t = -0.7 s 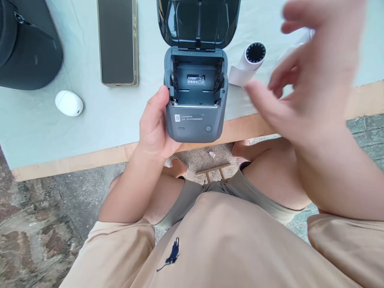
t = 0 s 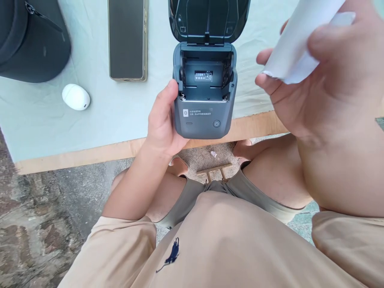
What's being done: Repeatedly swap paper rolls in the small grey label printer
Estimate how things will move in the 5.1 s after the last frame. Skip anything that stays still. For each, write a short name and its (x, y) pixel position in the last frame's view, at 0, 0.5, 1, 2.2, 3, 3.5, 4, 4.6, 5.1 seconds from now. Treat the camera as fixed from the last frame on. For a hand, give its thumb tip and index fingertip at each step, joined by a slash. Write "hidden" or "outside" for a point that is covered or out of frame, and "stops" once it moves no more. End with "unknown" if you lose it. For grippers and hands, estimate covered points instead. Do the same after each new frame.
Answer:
small grey label printer: (205, 86) (206, 89) (202, 94) (210, 92) (209, 99) (211, 99) (217, 93) (217, 96) (212, 98)
thin white paper roll with wide black core: (303, 38) (227, 95) (218, 80) (213, 103) (210, 129) (210, 127) (215, 105) (220, 98) (241, 94)
left hand: (174, 70)/(207, 69) (172, 75)/(211, 76) (180, 76)/(200, 79) (209, 114)/(195, 69) (200, 100)/(191, 66) (175, 74)/(201, 64) (183, 72)/(208, 62) (197, 84)/(213, 72) (202, 88)/(211, 77)
right hand: (297, 40)/outside (231, 104)/(228, 73) (225, 91)/(221, 80) (244, 73)/outside (219, 110)/(210, 55) (232, 100)/(220, 47) (249, 83)/(256, 37) (230, 101)/(221, 86) (241, 107)/(240, 69)

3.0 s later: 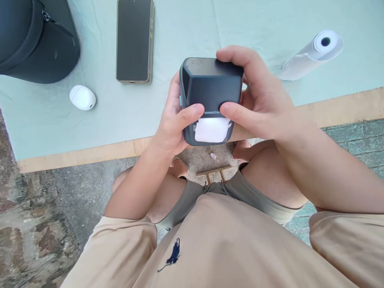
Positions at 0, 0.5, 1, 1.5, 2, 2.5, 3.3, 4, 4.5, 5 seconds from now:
small grey label printer: (211, 100) (213, 101) (219, 95) (219, 98) (214, 100) (202, 95) (203, 84) (203, 84) (206, 90) (206, 94)
thin white paper roll with wide black core: (212, 128) (211, 126) (217, 106) (221, 100) (241, 96) (283, 75) (249, 93) stops
white paper roll with narrow core: (312, 55) (312, 55) (312, 55) (312, 55) (312, 55) (312, 55) (312, 55) (263, 63) (211, 72) (203, 76)
left hand: (203, 101)/(195, 70) (180, 77)/(204, 69) (188, 76)/(211, 67) (201, 86)/(215, 76) (205, 90)/(213, 80) (169, 67)/(206, 57) (189, 65)/(198, 46) (191, 69)/(197, 58) (189, 74)/(197, 63) (194, 72)/(199, 63)
right hand: (221, 110)/(213, 61) (232, 102)/(222, 54) (248, 86)/(254, 47) (231, 103)/(222, 89) (241, 107)/(240, 74) (249, 106)/(261, 78) (291, 76)/(323, 19) unknown

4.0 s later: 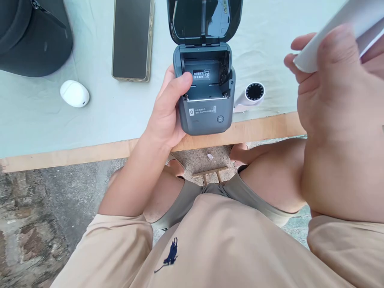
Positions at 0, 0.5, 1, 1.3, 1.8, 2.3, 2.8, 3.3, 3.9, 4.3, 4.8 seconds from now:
small grey label printer: (204, 85) (207, 91) (207, 96) (208, 97) (209, 95) (209, 94) (209, 91) (217, 90) (220, 90) stops
white paper roll with narrow core: (268, 69) (216, 74) (208, 78) hidden (217, 84) (208, 93) (210, 98) (223, 103) (224, 110) (225, 120) (227, 124)
left hand: (191, 69)/(198, 58) (189, 74)/(197, 63) (195, 73)/(200, 64) (192, 76)/(202, 58) (190, 82)/(200, 58) (182, 76)/(202, 55) (210, 91)/(194, 50) (221, 119)/(200, 43) (217, 129)/(200, 39) (211, 131)/(198, 43) (217, 136)/(207, 36)

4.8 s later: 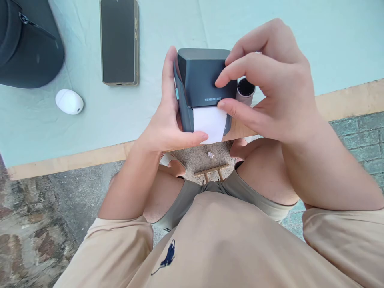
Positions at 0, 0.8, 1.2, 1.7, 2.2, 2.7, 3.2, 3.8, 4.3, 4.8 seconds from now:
small grey label printer: (205, 90) (201, 96) (202, 92) (194, 90) (200, 87) (197, 93) (194, 87) (196, 87) stops
thin white paper roll with wide black core: (245, 91) (245, 91) (245, 91) (245, 91) (245, 91) (245, 91) (245, 91) (245, 91) (239, 94) (268, 56)
white paper roll with narrow core: (209, 122) (200, 130) (202, 128) (189, 128) (201, 92) (201, 97) (235, 75) (283, 45) stops
left hand: (205, 134)/(185, 36) (187, 97)/(192, 65) (166, 78)/(188, 54) (149, 62)/(194, 73) (166, 61)/(198, 74) (162, 77)/(196, 76) (162, 67)/(194, 75) (168, 72)/(197, 74) (160, 66)/(197, 72) (162, 65)/(196, 74)
right hand: (225, 103)/(219, 87) (213, 105)/(207, 65) (214, 101)/(209, 60) (205, 120)/(196, 54) (252, 17)/(233, 35) (207, 95)/(205, 80) unknown

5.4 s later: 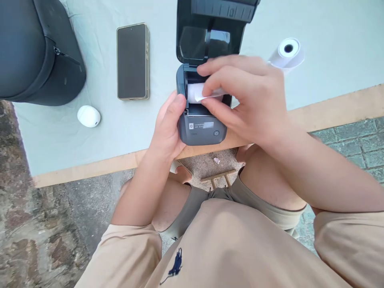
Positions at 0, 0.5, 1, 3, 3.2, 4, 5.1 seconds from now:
small grey label printer: (203, 101) (200, 102) (206, 100) (208, 107) (207, 106) (210, 101) (207, 105)
thin white paper roll with wide black core: (204, 93) (200, 107) (208, 109) (208, 134) (207, 133) (212, 103) (328, 60)
left hand: (178, 93)/(198, 88) (199, 109)/(195, 95) (207, 120)/(198, 91) unknown
right hand: (209, 92)/(205, 94) (205, 126)/(207, 122) (227, 103)/(232, 55) (219, 117)/(207, 78) (218, 120)/(208, 74) (253, 89)/(243, 59) (321, 39)/(288, 19)

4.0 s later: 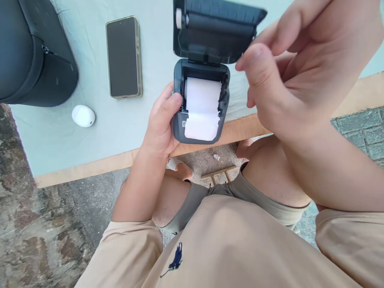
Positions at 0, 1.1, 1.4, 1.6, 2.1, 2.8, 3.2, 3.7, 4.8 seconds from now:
thin white paper roll with wide black core: (203, 98) hidden (327, 31) (336, 22) (350, 8) stops
white paper roll with narrow core: (276, 50) (276, 50) (276, 50) (276, 50) (276, 50) (282, 29) (289, 25) (219, 75) (201, 104)
left hand: (180, 86)/(193, 83) (179, 90)/(193, 88) (181, 88)/(196, 84) (181, 87)/(196, 87) (183, 86)/(196, 86) (182, 88)/(201, 82) (181, 87)/(197, 86) (179, 86)/(197, 84) (196, 108)/(194, 91)
right hand: (244, 81)/(234, 49) (310, 20)/(277, 1) unknown

